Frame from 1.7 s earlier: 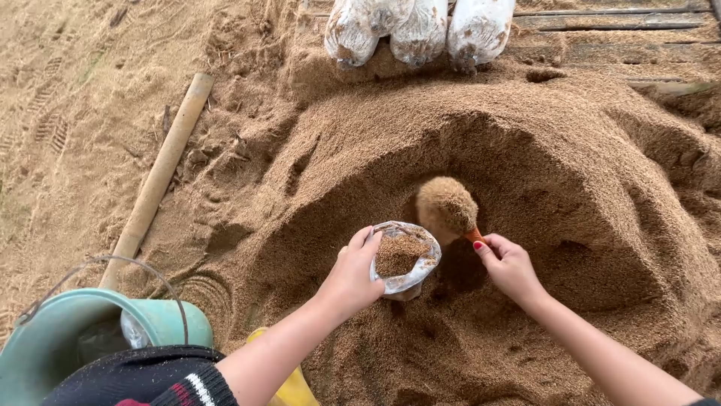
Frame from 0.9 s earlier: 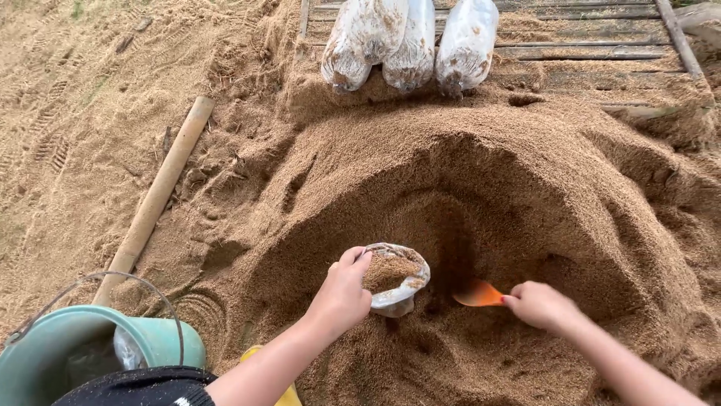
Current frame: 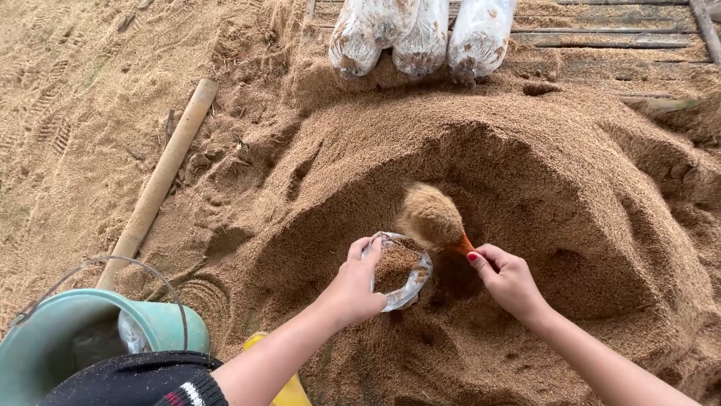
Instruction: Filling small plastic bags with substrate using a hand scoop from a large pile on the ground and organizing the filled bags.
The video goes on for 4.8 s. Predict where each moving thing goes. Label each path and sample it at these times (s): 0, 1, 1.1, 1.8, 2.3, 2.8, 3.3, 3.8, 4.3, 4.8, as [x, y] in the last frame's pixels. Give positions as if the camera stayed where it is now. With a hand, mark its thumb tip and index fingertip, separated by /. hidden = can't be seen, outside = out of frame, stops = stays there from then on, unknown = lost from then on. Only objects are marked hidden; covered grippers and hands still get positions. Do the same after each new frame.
orange plastic scoop: [453, 236] [451, 260] [451, 256] [439, 250] [497, 283] [452, 240] [437, 252] [474, 245] [506, 241] [541, 259]
open plastic bag of substrate: [399, 272] [401, 270] [401, 270] [406, 270] [402, 273] [406, 274] [409, 275] [441, 270] [463, 265] [459, 258]
left hand: [376, 300]/[377, 242] [374, 298]/[381, 239] [372, 299]/[382, 239] [377, 300]/[378, 244] [369, 299]/[383, 245] [380, 289]/[395, 254] [379, 296]/[385, 259] [404, 307]/[422, 265] [433, 294]/[455, 252] [442, 300]/[464, 271]
right hand: [472, 256]/[467, 268] [454, 260]/[455, 281] [456, 257]/[454, 273] [465, 277]/[453, 257] [508, 290]/[510, 298] [464, 256]/[457, 258] [462, 284]/[455, 268] [466, 291]/[460, 288] [495, 281]/[496, 287] [531, 287]/[534, 289]

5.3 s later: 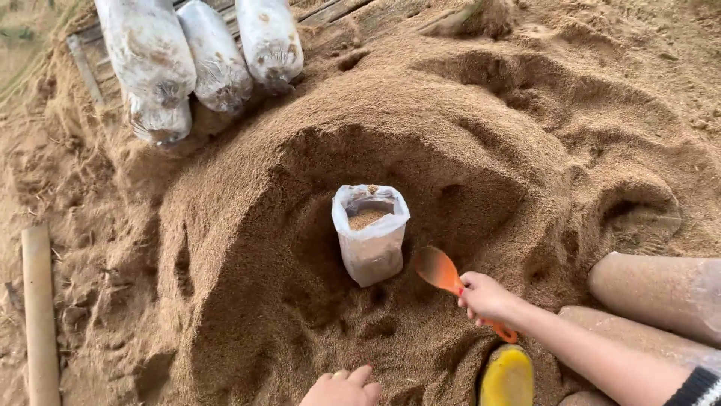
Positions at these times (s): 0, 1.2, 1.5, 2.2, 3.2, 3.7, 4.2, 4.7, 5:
orange plastic scoop: [448, 280] [434, 213] [425, 187] [446, 215] [401, 214] [435, 183] [423, 242] [404, 211] [387, 234]
open plastic bag of substrate: [371, 231] [383, 226] [385, 227] [383, 244] [380, 249] [373, 256] [376, 262] stops
left hand: outside/[370, 393] [374, 261]/[363, 218] [383, 253]/[372, 214] [365, 305]/[362, 267] [361, 281]/[365, 274] [350, 300]/[360, 263] [354, 311]/[338, 254] [355, 310]/[340, 258] [357, 304]/[343, 260]
right hand: [463, 293]/[456, 298] [439, 220]/[435, 228] [434, 196]/[428, 205] [472, 231]/[464, 224] [420, 225]/[406, 223] [463, 197]/[454, 185] [423, 240]/[415, 242] [417, 219]/[405, 218] [417, 248]/[398, 240]

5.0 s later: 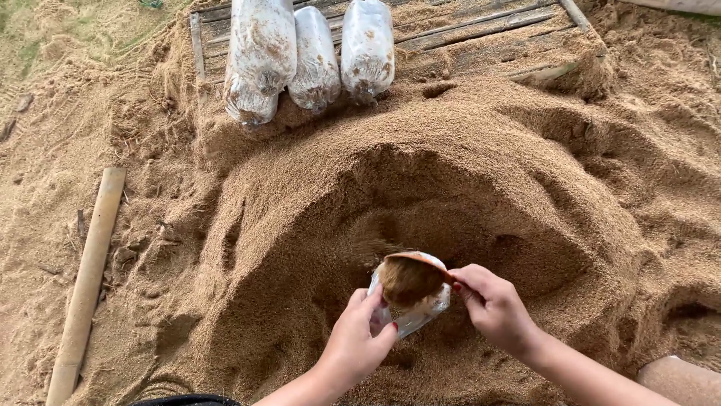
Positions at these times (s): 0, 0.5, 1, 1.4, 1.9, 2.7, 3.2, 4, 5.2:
orange plastic scoop: [433, 268] [479, 254] [449, 254] [449, 264] [468, 232] [446, 247] [450, 241] [465, 296] [525, 241]
left hand: [390, 330]/[384, 282] [385, 327]/[379, 287] [389, 329]/[387, 283] [389, 328]/[388, 282] [384, 327]/[385, 282] [385, 327]/[384, 280] [385, 325]/[381, 280] [380, 319]/[377, 274] [379, 322]/[376, 275]
right hand: [460, 291]/[443, 278] [497, 275]/[491, 264] [459, 260]/[448, 257] [469, 280]/[452, 264] [491, 254]/[482, 244] [459, 254]/[448, 254] [479, 259]/[471, 253] [476, 306]/[469, 299] [541, 269]/[532, 251]

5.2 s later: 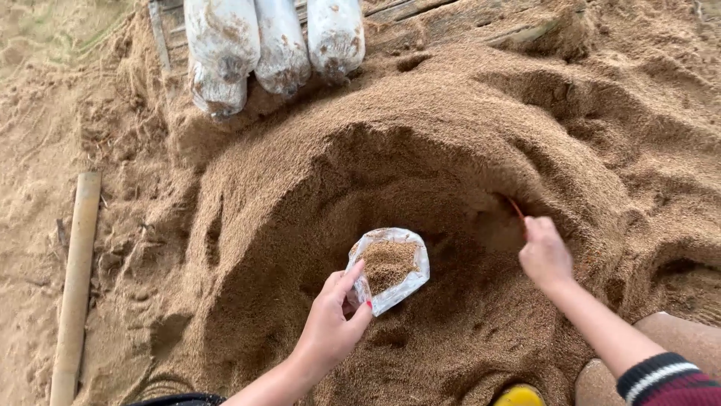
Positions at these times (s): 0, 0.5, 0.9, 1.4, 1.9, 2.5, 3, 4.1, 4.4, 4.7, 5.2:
orange plastic scoop: [517, 211] [460, 270] [435, 244] [456, 202] [451, 246] [453, 236] [424, 218] [448, 290] [402, 284] [403, 213] [387, 226]
open plastic bag of substrate: [389, 268] [391, 272] [389, 273] [378, 260] [380, 255] [378, 265] [379, 271] [376, 267] [373, 269] [382, 275] [375, 272]
left hand: [366, 308]/[360, 261] [367, 309]/[364, 264] [369, 308]/[367, 262] [363, 313]/[363, 269] [369, 326]/[361, 276] [369, 339]/[359, 282] [374, 342]/[357, 283] [369, 343]/[354, 285] [369, 345]/[354, 294] [370, 349]/[361, 292] [357, 338]/[344, 283]
right hand: [535, 238]/[525, 220] [467, 267]/[455, 262] [458, 261]/[438, 252] [477, 216]/[472, 208] [470, 251]/[461, 246] [465, 237]/[458, 245] [459, 227]/[448, 217] [464, 275]/[471, 294] [415, 280]/[430, 295] [411, 241]/[418, 241] [417, 241]/[406, 238]

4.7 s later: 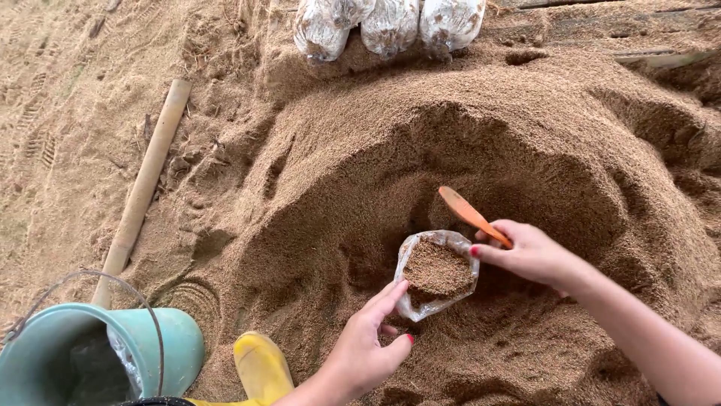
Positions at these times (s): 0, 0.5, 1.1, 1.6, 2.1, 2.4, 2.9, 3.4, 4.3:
orange plastic scoop: [473, 217] [457, 225] [469, 214] [550, 229] [551, 246] [528, 279] [526, 264] [483, 244] [502, 229]
open plastic bag of substrate: [437, 274] [436, 271] [451, 265] [453, 257] stops
left hand: [402, 341]/[409, 282] [393, 326]/[395, 268] [401, 333]/[409, 270] [315, 361]/[314, 356] [322, 370]/[325, 359] [336, 381]/[337, 368] [318, 371]/[323, 363] [326, 372]/[327, 365] [332, 382]/[333, 369]
right hand: [473, 248]/[479, 251] [484, 252]/[472, 244] [494, 242]/[491, 236] [583, 260]/[574, 233] [577, 275]/[565, 257] [542, 291]/[538, 282] [539, 276]/[527, 278] [520, 269]/[498, 257] [551, 260]/[527, 243]

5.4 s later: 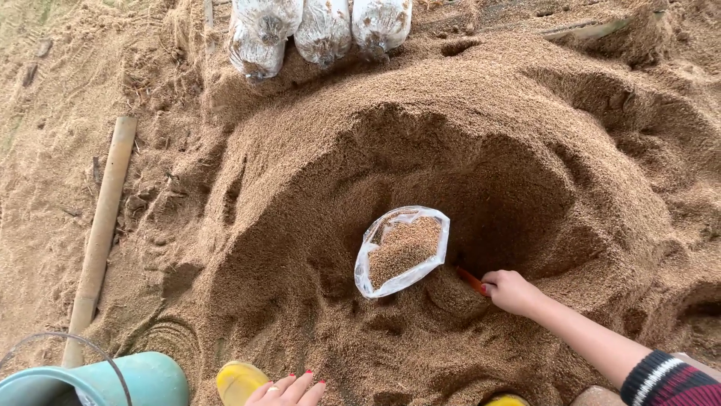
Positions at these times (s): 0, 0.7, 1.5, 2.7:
orange plastic scoop: [474, 282] [467, 291] [445, 255] [494, 276]
right hand: [489, 288]/[484, 292] [477, 295]/[477, 306] [465, 245]/[482, 273] [503, 268]/[519, 276]

